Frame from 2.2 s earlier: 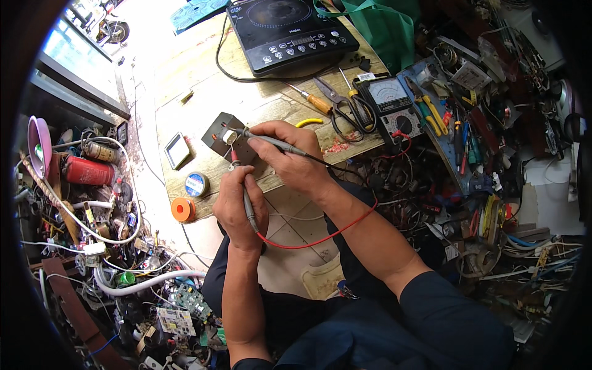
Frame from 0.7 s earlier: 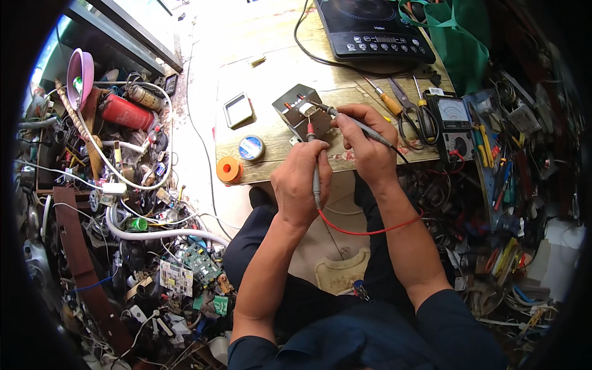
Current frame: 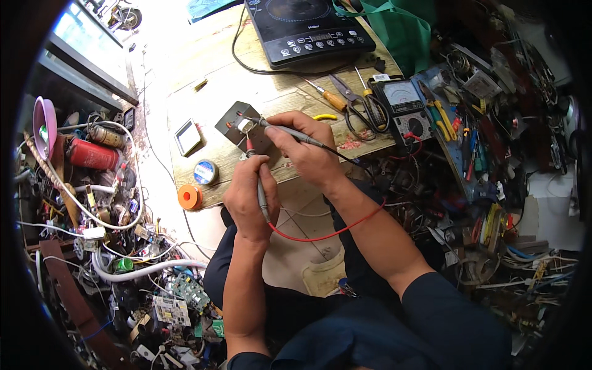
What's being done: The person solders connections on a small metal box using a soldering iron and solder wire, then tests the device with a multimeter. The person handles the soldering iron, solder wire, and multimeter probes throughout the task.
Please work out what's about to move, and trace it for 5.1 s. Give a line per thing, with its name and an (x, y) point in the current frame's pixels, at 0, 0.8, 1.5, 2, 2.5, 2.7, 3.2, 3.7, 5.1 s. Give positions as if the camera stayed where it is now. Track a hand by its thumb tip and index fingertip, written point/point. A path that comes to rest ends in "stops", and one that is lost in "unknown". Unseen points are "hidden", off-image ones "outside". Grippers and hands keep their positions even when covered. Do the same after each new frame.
gray multimeter probe with red tip and lead: (257, 179) (294, 206) (311, 199) (297, 193) (231, 187) (231, 186) (236, 178) (222, 175) (249, 206)
gray multimeter probe with black tip and lead: (290, 131) (328, 142) (374, 157) (354, 134) (270, 124) (284, 122) (311, 138) (301, 126) (340, 160)
small metal box with white connector (magnetron): (244, 129) (244, 129) (244, 129) (244, 129) (241, 129) (246, 136) (257, 153) (244, 138) (241, 139)
left hand: (262, 165)/(264, 157) (299, 192)/(295, 185) (321, 190)/(314, 179) (304, 180)/(295, 167) (235, 173)/(222, 158) (234, 172)/(222, 157) (238, 168)/(227, 151) (225, 165)/(215, 147) (260, 186)/(244, 169)
right hand: (271, 130)/(268, 122) (342, 196)/(326, 175) (391, 261)/(378, 238) (332, 114)/(325, 103) (242, 128)/(257, 118) (255, 129)/(262, 121) (285, 141)/(285, 131) (276, 128)/(274, 127) (365, 157)/(331, 149)

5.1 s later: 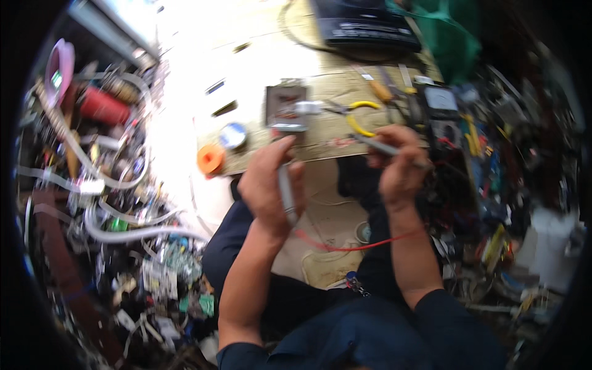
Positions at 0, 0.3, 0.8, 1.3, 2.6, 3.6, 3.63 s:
gray multimeter probe with black tip and lead: (384, 147) (374, 150) (365, 147) (357, 146) (358, 142) (355, 150) (354, 150)
left hand: (298, 159)/(284, 138) (304, 163)/(297, 154) (294, 157)/(296, 149) (288, 159)/(292, 151) (292, 157)/(294, 150) (290, 154)/(291, 142) (289, 154)/(291, 142)
right hand: (413, 148)/(373, 135) (360, 145)/(361, 131) (355, 143)/(356, 132) (344, 143)/(347, 132) (348, 139)/(348, 128) (348, 154)/(347, 136) (348, 155)/(347, 136)

